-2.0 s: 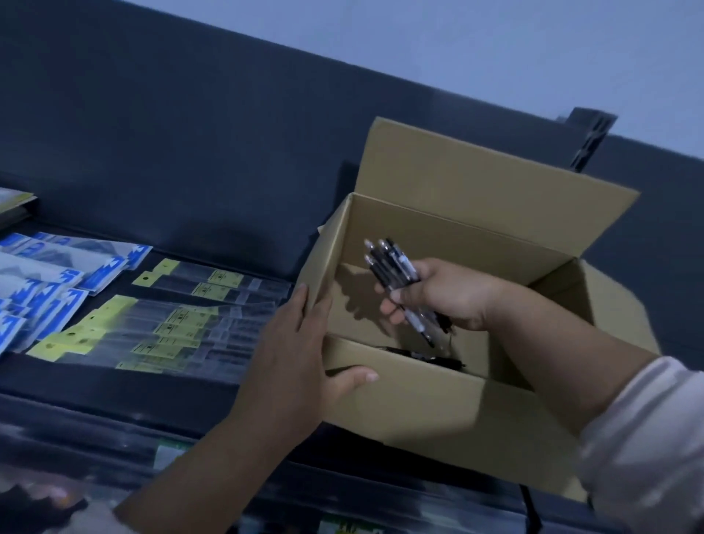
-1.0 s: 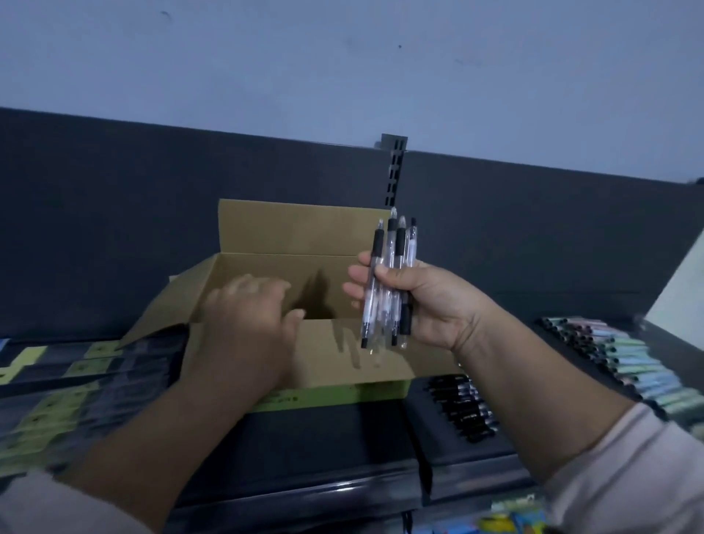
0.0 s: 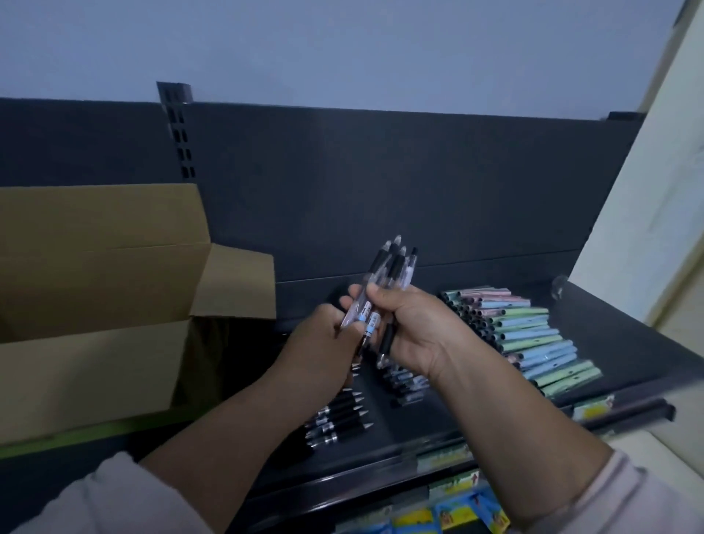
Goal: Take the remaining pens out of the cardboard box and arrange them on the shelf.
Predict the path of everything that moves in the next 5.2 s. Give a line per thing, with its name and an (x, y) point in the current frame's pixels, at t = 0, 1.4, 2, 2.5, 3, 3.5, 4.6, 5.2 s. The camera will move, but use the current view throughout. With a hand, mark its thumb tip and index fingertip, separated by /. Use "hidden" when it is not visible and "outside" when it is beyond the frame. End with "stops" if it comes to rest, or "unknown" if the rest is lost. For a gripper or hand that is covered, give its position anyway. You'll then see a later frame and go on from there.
bunch of clear and black pens: (383, 297) (586, 334) (659, 297) (607, 258) (538, 257) (464, 276) (484, 324) (458, 317)
clear plastic pen sleeve: hidden (467, 318) (552, 297) (565, 301) (578, 306) stops
left hand: (357, 317)/(357, 329) (475, 313)/(488, 315) (585, 288)/(567, 295) (601, 272)/(603, 275) (525, 272)/(527, 275) (429, 289)/(434, 299) (404, 331)/(398, 336) (402, 341)/(390, 328)
right hand: (359, 292)/(350, 286) (564, 321)/(562, 320) (641, 291)/(636, 290) (582, 255)/(576, 252) (518, 260)/(508, 252) (441, 272)/(437, 263) (461, 325)/(455, 321) (452, 337)/(452, 327)

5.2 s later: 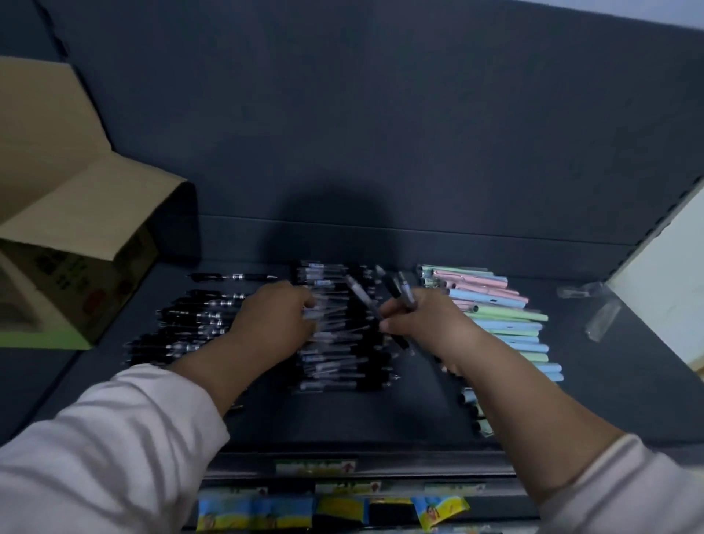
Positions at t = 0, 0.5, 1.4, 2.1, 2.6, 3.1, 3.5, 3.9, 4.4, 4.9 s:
open cardboard box: (60, 215) (60, 215) (60, 215) (60, 215) (60, 215) outside outside outside outside outside
bunch of clear and black pens: (391, 305) (350, 293) (403, 272) (311, 274) hidden hidden hidden hidden hidden hidden
left hand: (320, 316)/(315, 297) (320, 270)/(324, 263) (363, 281)/(365, 239) (242, 244)/(246, 207) outside outside outside outside outside outside
right hand: (381, 327)/(383, 315) (331, 312)/(325, 314) (401, 287)/(395, 281) (308, 239)/(298, 232) outside outside outside outside outside outside

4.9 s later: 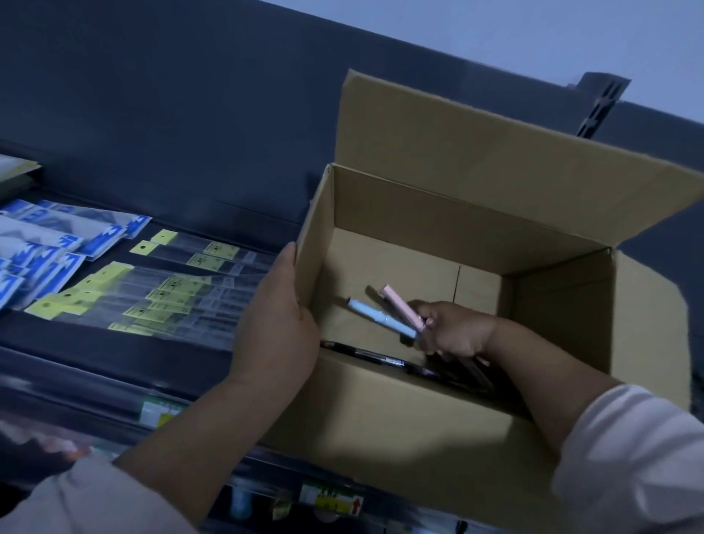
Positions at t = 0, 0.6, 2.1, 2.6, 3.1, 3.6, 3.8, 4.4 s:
open cardboard box: (462, 314) (428, 285) (390, 266) stops
pink pen: (409, 314) (471, 268) outside outside outside outside outside outside
bunch of blue, pink and black pens: (405, 328) (530, 175) outside outside outside outside outside outside
left hand: (292, 296)/(287, 233) (311, 258)/(313, 242) outside outside outside outside outside outside
right hand: (417, 346)/(409, 333) (483, 200)/(490, 194) outside outside outside outside outside outside

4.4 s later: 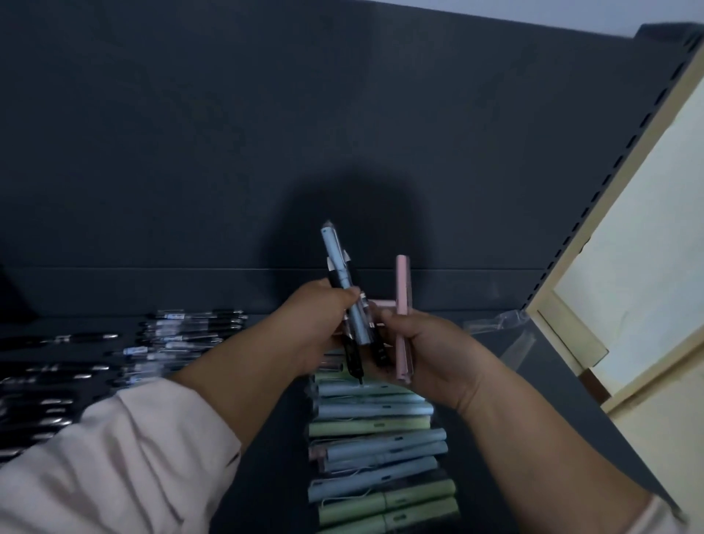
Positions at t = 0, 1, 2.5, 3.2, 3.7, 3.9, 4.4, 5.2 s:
bunch of blue, pink and black pens: (365, 308) (361, 310) (169, 350) outside outside hidden hidden hidden
left hand: (361, 291)/(364, 293) (366, 309)/(373, 311) (165, 360)/(162, 352) outside outside outside unknown
right hand: (371, 313)/(349, 312) (378, 267)/(370, 287) (167, 302)/(165, 330) outside outside outside unknown

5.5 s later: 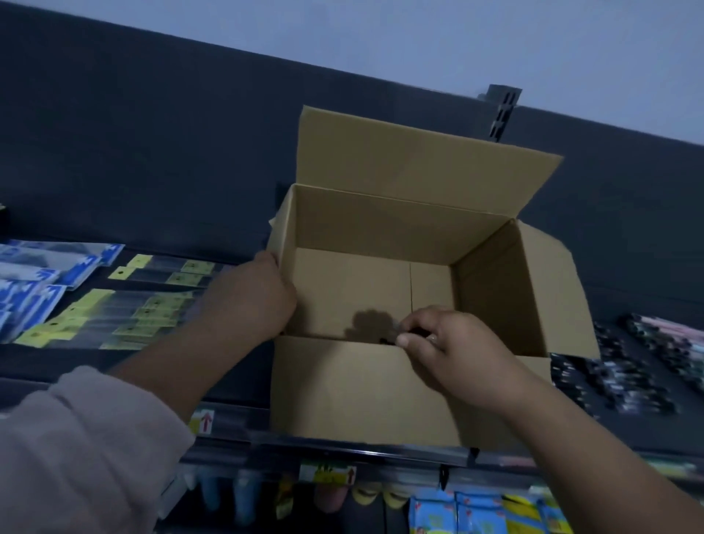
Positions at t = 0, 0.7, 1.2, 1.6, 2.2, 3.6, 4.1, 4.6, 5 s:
open cardboard box: (412, 286) (421, 296) (424, 296) (429, 295) (431, 299) (367, 267) stops
bunch of clear and black pens: hidden (362, 351) (360, 340) (344, 352) (324, 351) (470, 245) (642, 336) (665, 370) (614, 345)
left hand: (281, 277)/(271, 281) (282, 292)/(272, 278) (282, 292)/(270, 272) (280, 291)/(269, 272) (283, 291)/(273, 278) (438, 224)/(428, 239) (642, 362)/(629, 357) (667, 389)/(676, 391) (625, 363)/(626, 363)
right hand: (394, 333)/(392, 328) (419, 358)/(411, 331) (370, 322)/(369, 322) (361, 355)/(357, 354) (299, 348)/(297, 354) (448, 230)/(454, 222) (624, 327)/(623, 333) (674, 371)/(668, 368) (641, 361)/(624, 354)

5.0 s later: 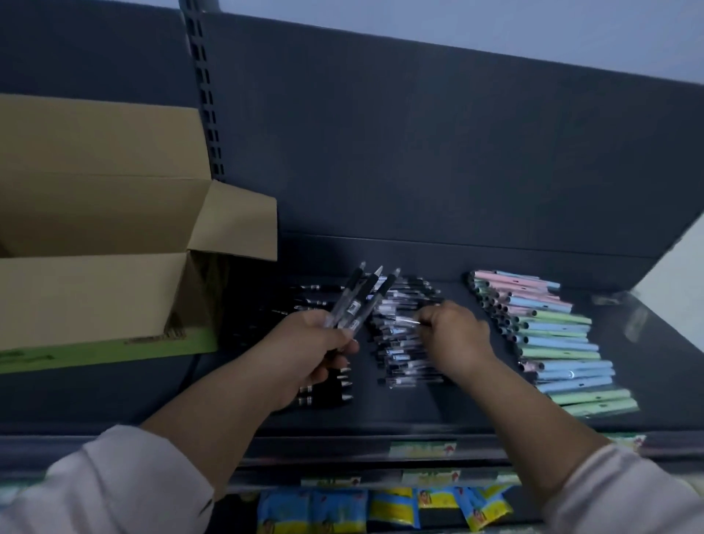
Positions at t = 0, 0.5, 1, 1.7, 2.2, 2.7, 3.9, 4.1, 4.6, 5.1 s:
bunch of clear and black pens: (352, 308) (368, 310) (383, 306) (291, 304) (330, 283) (407, 313) (407, 313) (407, 313) (409, 314) (420, 326)
clear plastic pen sleeve: hidden hidden hidden (298, 313) (311, 331) (391, 282) (604, 318) stops
left hand: (350, 330)/(354, 329) (356, 327)/(361, 327) (377, 313)/(382, 317) (296, 320)/(300, 328) (310, 331)/(305, 334) (381, 291)/(382, 298) (503, 292)/(498, 284) (439, 292)/(441, 285) (394, 324)/(388, 306) (423, 335)/(398, 298)
right hand: (423, 323)/(410, 317) (403, 289)/(408, 288) (437, 275)/(436, 275) (335, 290)/(332, 291) (372, 271)/(374, 269) (439, 289)/(437, 286) (646, 297)/(643, 293) (545, 278)/(539, 274) (425, 314)/(428, 310) (429, 324)/(428, 299)

